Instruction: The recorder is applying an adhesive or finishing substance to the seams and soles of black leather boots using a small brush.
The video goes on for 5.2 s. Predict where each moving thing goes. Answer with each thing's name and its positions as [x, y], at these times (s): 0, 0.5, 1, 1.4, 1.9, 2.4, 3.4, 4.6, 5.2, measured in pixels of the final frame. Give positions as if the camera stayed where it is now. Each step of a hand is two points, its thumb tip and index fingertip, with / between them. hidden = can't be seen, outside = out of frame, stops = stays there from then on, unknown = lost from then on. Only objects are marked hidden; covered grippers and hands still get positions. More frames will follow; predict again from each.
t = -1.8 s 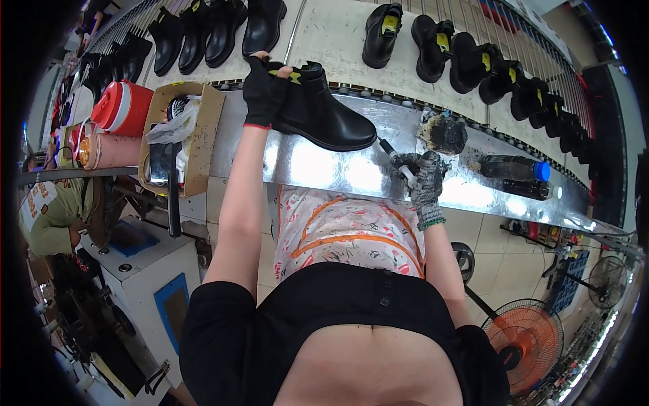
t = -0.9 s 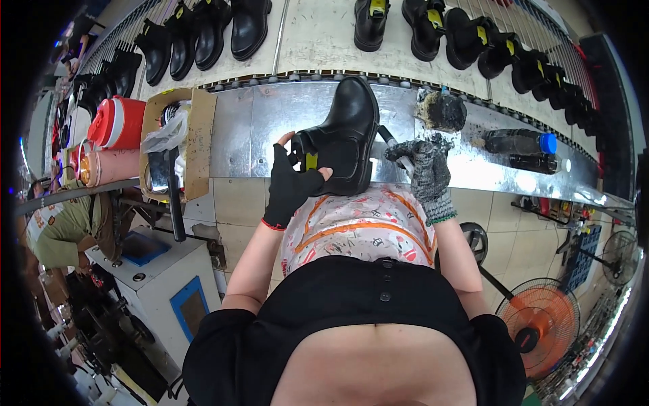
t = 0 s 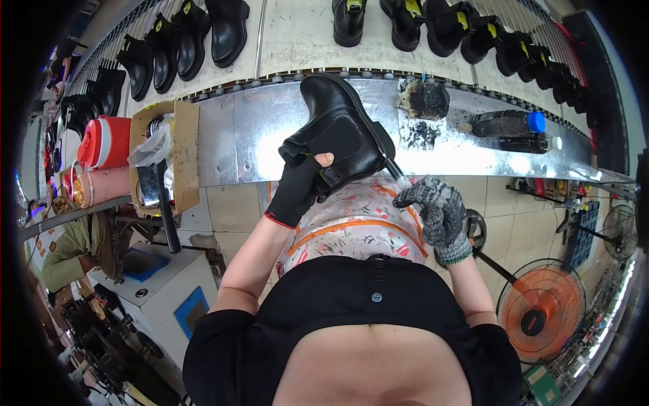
black leather ankle boot: [340, 134] [337, 116] [321, 63] [297, 13] [308, 16] stops
black leather ankle boot: [228, 29] [228, 29] [228, 29] [228, 29] [228, 29] [223, 8] [271, 111] [275, 118] [280, 122]
small applicator brush: [400, 178] [401, 167] [425, 134] [419, 149] [366, 88] [356, 98] [353, 92] [428, 129] [348, 95]
left hand: [329, 156]/[329, 137] [313, 134]/[326, 123] [288, 72]/[302, 68] [305, 8]/[278, 6] [340, 138]/[332, 110] [242, 25]/[210, 23] [293, 118]/[264, 114] [200, 111]/[274, 106] [207, 116]/[280, 115]
right hand: [416, 204]/[403, 201] [418, 207]/[402, 197] [422, 150]/[434, 136] [406, 164]/[414, 149] [352, 98]/[357, 94] [342, 110]/[350, 101] [343, 99]/[355, 87] [424, 150]/[424, 144] [361, 149]/[356, 120]

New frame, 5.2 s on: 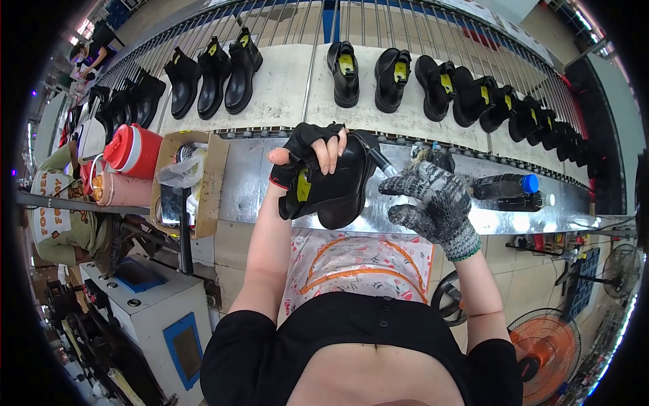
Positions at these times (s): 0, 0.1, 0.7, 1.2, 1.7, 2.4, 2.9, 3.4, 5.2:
black leather ankle boot: [333, 183] [332, 184] [320, 175] [306, 163] [300, 160] [302, 162] [306, 158] [321, 181] [344, 192]
small applicator brush: [383, 163] [383, 164] [372, 164] [354, 179] [358, 194] [364, 200] [385, 196] [391, 189] [395, 230]
left hand: [256, 160]/[321, 171] [257, 161]/[320, 172] [245, 151]/[308, 160] [227, 133]/[279, 141] [225, 119]/[269, 126] [226, 118]/[264, 126] [273, 125]/[256, 115] [308, 176]/[268, 165] [342, 223]/[329, 202]
right hand: [389, 212]/[388, 186] [388, 211]/[386, 185] [378, 201]/[376, 182] [360, 202]/[353, 195] [370, 205]/[364, 212] [379, 201]/[368, 212] [390, 201]/[385, 198] [396, 191]/[388, 191] [411, 251]/[399, 251]

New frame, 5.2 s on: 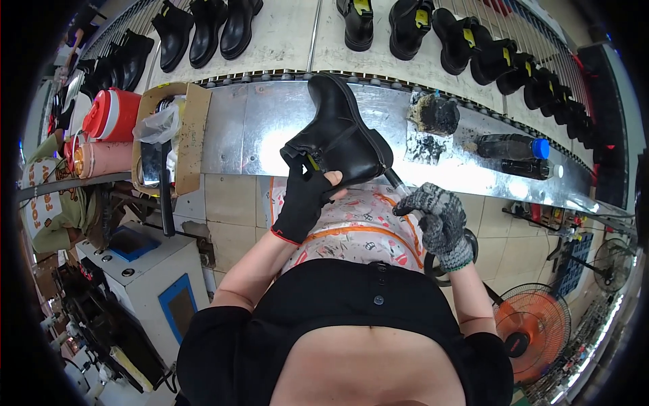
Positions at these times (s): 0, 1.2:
black leather ankle boot: [340, 137] [312, 7]
small applicator brush: [398, 184] [415, 158]
left hand: [336, 173]/[322, 149] [321, 12]/[304, 1]
right hand: [416, 209]/[401, 208] [400, 171]/[401, 163]

